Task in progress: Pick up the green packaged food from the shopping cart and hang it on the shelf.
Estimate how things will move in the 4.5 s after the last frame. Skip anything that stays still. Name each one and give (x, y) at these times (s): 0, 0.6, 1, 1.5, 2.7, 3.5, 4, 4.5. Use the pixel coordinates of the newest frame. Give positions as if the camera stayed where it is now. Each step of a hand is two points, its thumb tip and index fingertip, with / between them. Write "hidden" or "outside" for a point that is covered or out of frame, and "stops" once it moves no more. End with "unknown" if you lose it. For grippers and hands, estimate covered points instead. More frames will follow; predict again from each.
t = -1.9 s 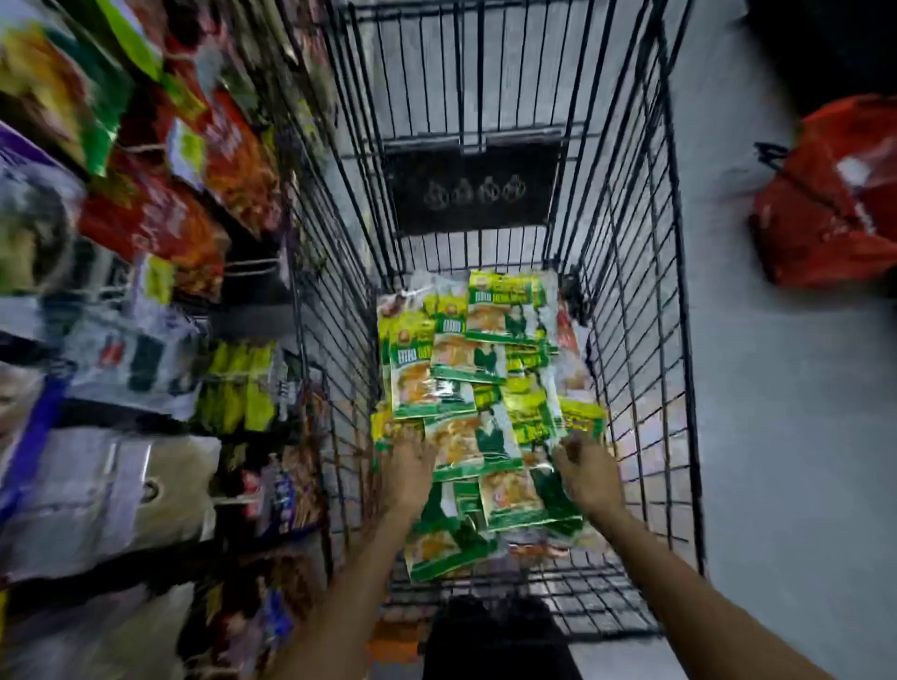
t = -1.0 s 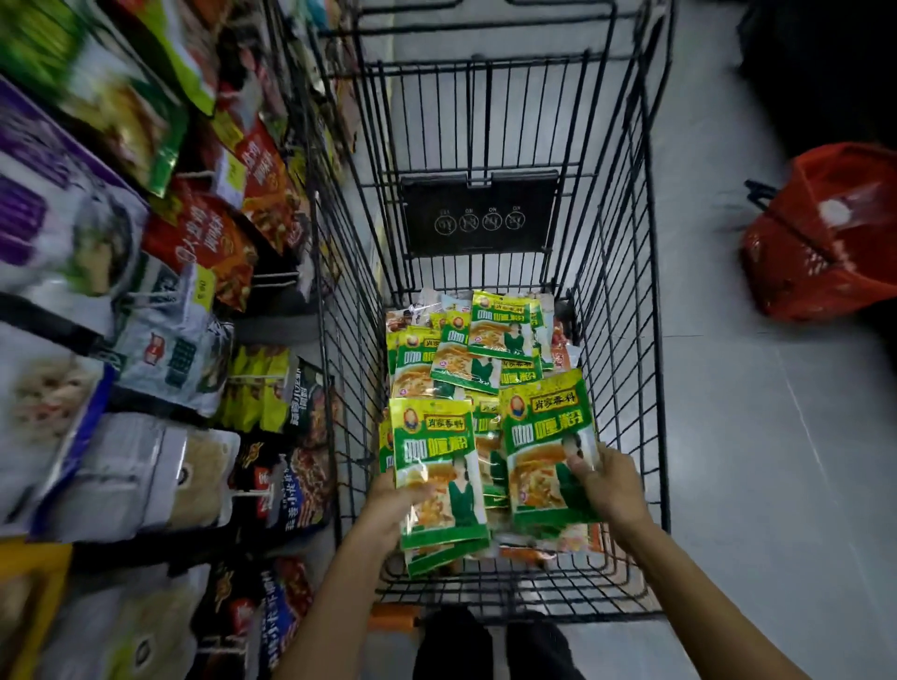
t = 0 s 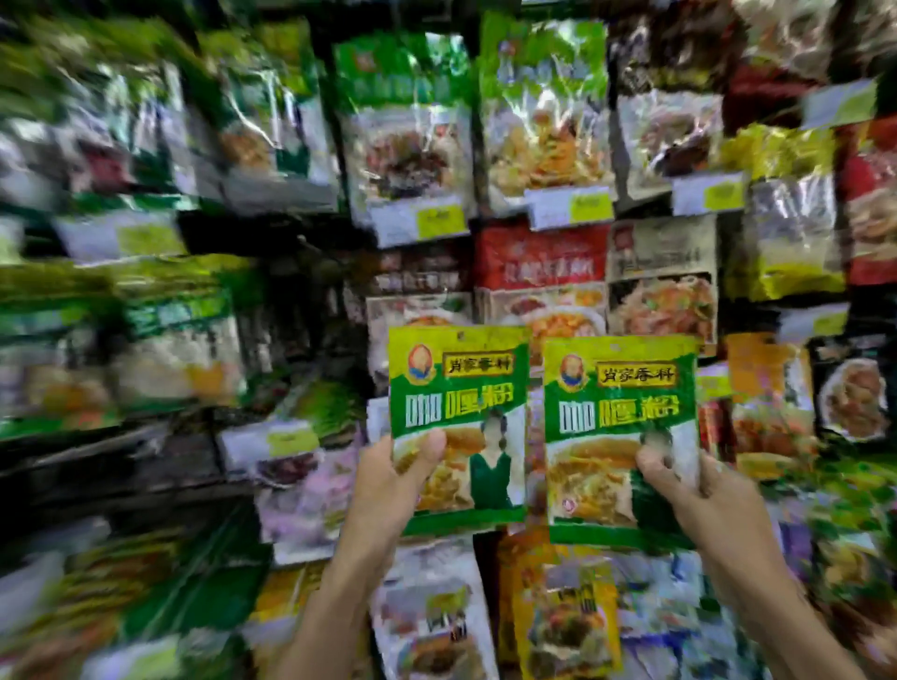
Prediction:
green curry powder packet: (458, 428) (176, 375) (161, 362) (161, 358) (295, 329) (321, 315) (326, 312) (347, 311)
green curry powder packet: (621, 439) (341, 327) (332, 311) (334, 317) hidden hidden hidden hidden
left hand: (441, 431)/(440, 433) (165, 374)/(175, 365) (157, 369)/(155, 354) (157, 363)/(161, 351) (125, 243)/(111, 223) (166, 239)/(147, 209) (177, 257)/(166, 225) (610, 540)/(622, 545)
right hand: (635, 452)/(642, 469) (345, 329)/(362, 350) (335, 311)/(337, 318) (337, 312)/(343, 327) (334, 295)/(332, 328) (351, 285)/(345, 309) (364, 298)/(380, 297) (718, 586)/(699, 591)

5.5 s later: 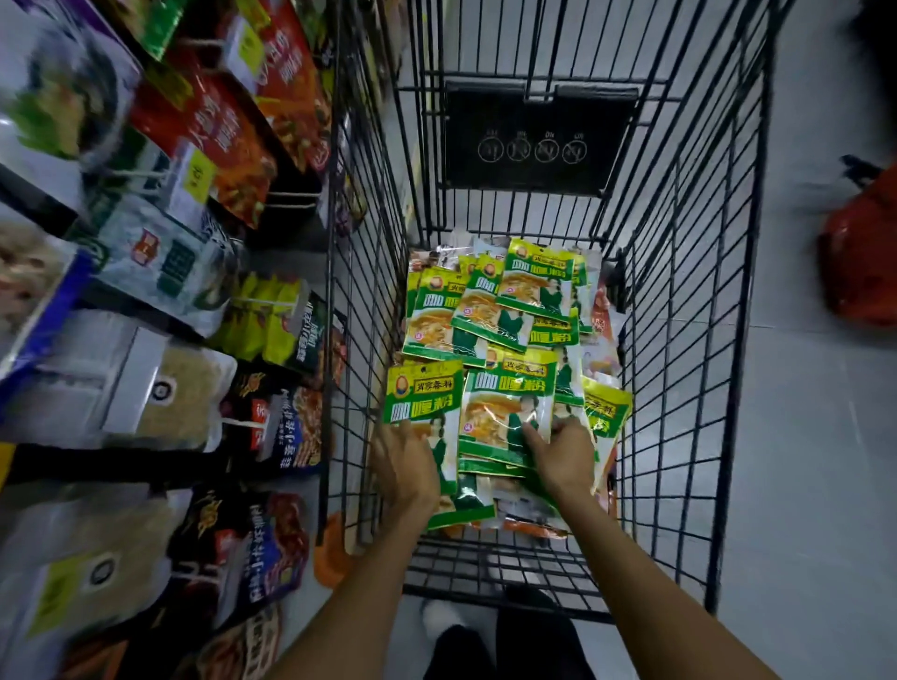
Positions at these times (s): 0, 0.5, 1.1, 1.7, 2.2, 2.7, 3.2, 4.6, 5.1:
green curry powder packet: (423, 428) (444, 427) (424, 392) hidden hidden hidden hidden hidden hidden
green curry powder packet: (505, 409) (544, 413) (542, 353) hidden hidden hidden hidden hidden hidden
left hand: (418, 434)/(406, 426) (443, 435)/(396, 416) (420, 403)/(389, 398) unknown
right hand: (525, 422)/(542, 440) (560, 436)/(572, 444) (555, 382)/(561, 381) unknown

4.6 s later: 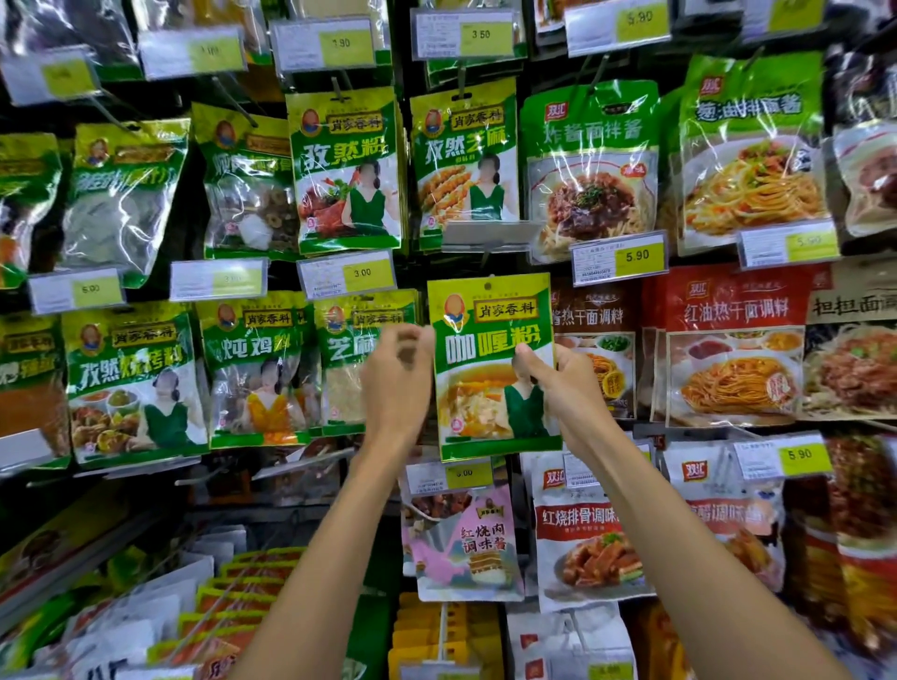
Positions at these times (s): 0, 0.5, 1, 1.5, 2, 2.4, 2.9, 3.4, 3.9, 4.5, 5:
green curry powder packet: (493, 365) (499, 348) (488, 348) (505, 343) stops
green curry powder packet: hidden hidden hidden hidden hidden outside outside outside outside outside (537, 446)
green curry powder packet: hidden hidden hidden hidden hidden outside outside outside outside outside (661, 459)
left hand: (431, 326)/(427, 337) (376, 278)/(359, 249) (373, 276)/(360, 248) (435, 333)/(438, 315) outside outside outside outside outside outside (520, 450)/(511, 444)
right hand: (519, 343)/(516, 374) (519, 330)/(521, 356) (508, 333)/(513, 354) (568, 357)/(570, 351) outside unknown

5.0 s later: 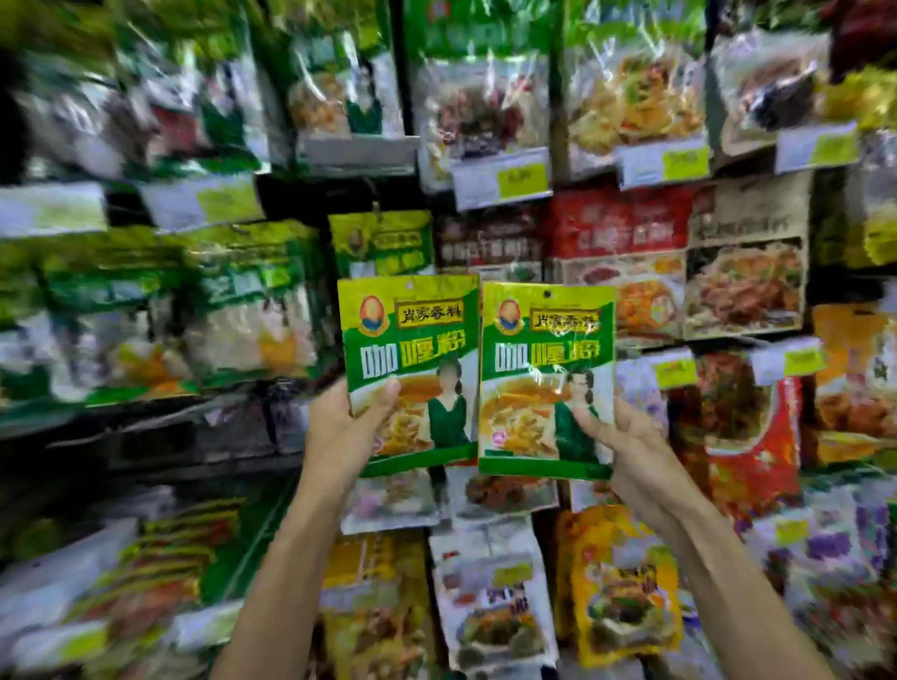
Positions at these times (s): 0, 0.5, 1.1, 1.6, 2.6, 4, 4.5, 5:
green curry powder packet: (411, 373) (198, 314) (207, 295) (213, 287) (322, 299) (369, 278) (377, 274) (377, 274)
green curry powder packet: (547, 380) (390, 308) (397, 284) (399, 285) hidden hidden hidden hidden
left hand: (397, 379)/(396, 374) (190, 305)/(194, 301) (208, 292)/(203, 288) (212, 287)/(208, 287) (307, 283)/(302, 282) (229, 205)/(208, 170) (438, 314)/(440, 300) outside
right hand: (573, 411)/(558, 391) (396, 320)/(394, 320) (404, 291)/(401, 285) (407, 290)/(409, 290) (377, 274)/(384, 313) (416, 265)/(425, 281) (572, 330)/(558, 343) outside

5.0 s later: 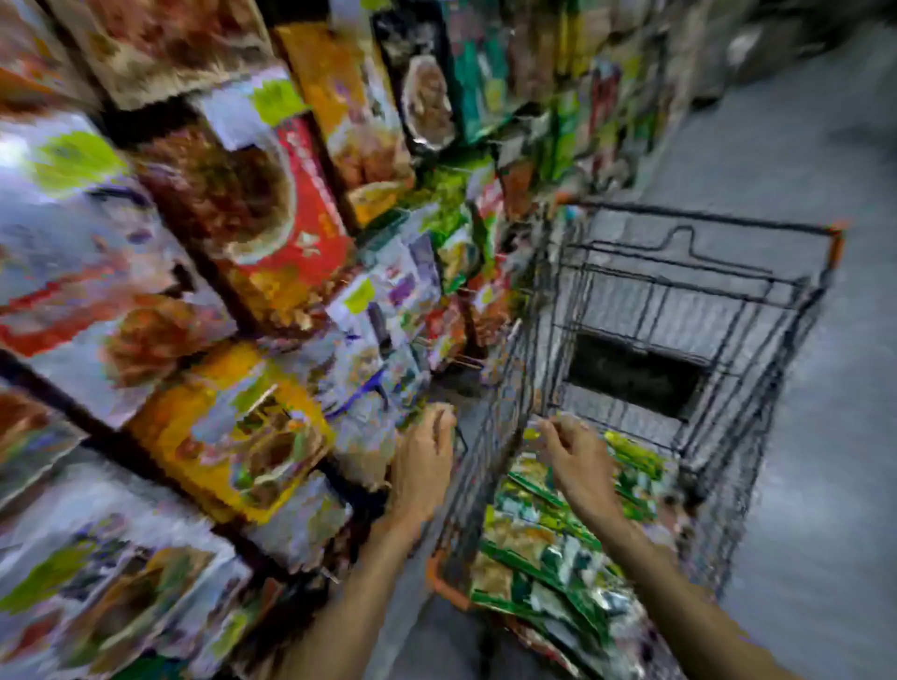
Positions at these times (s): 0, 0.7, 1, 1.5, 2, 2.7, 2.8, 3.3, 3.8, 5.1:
green curry powder packet: hidden (541, 536) (541, 536) (525, 538) (528, 524) (401, 368) (328, 341) hidden hidden hidden
green curry powder packet: hidden (587, 566) (587, 567) (590, 575) (620, 582) (531, 359) (474, 314) outside hidden hidden
left hand: (446, 415)/(448, 412) (526, 527)/(509, 516) (531, 533)/(511, 512) (517, 546)/(498, 519) (529, 528)/(511, 516) (399, 371)/(387, 362) (328, 347)/(320, 337) unknown
right hand: (540, 425)/(535, 444) (601, 567)/(597, 585) (586, 557)/(585, 571) (608, 585)/(613, 599) (615, 582)/(627, 600) (530, 376)/(532, 386) (477, 331)/(479, 347) outside unknown

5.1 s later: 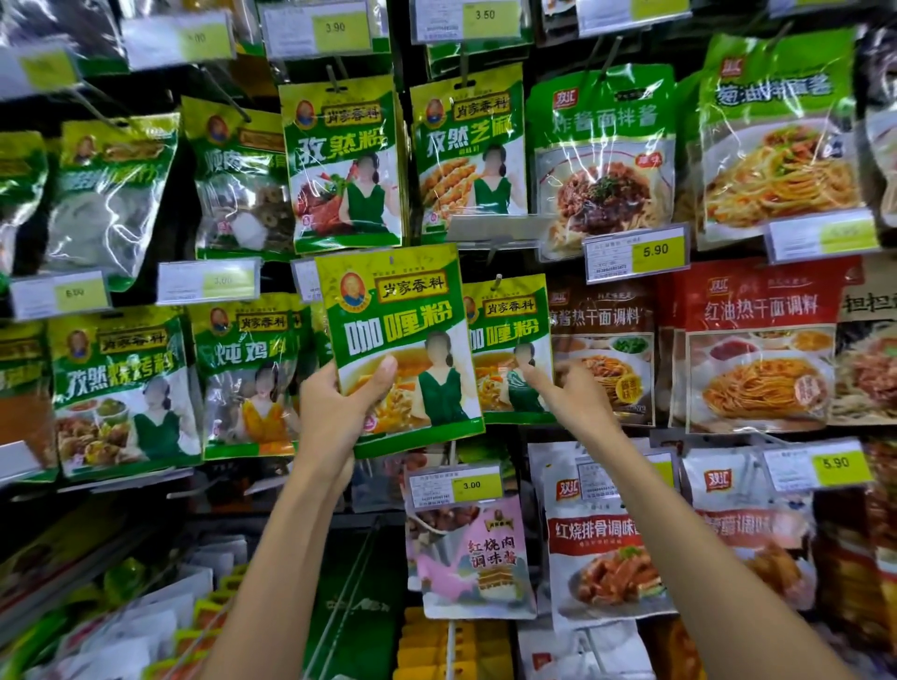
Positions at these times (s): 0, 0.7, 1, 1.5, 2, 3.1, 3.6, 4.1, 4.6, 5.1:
green curry powder packet: (398, 348) (515, 375) (509, 355) (501, 350) (499, 351) hidden hidden hidden hidden hidden
left hand: (397, 360)/(385, 348) (372, 267)/(355, 241) (378, 272)/(362, 242) (377, 275)/(360, 241) (393, 285)/(380, 248) outside outside outside outside outside
right hand: (523, 366)/(538, 377) (540, 357)/(536, 374) (533, 336)/(526, 354) (523, 335)/(524, 358) (553, 344)/(562, 343) unknown

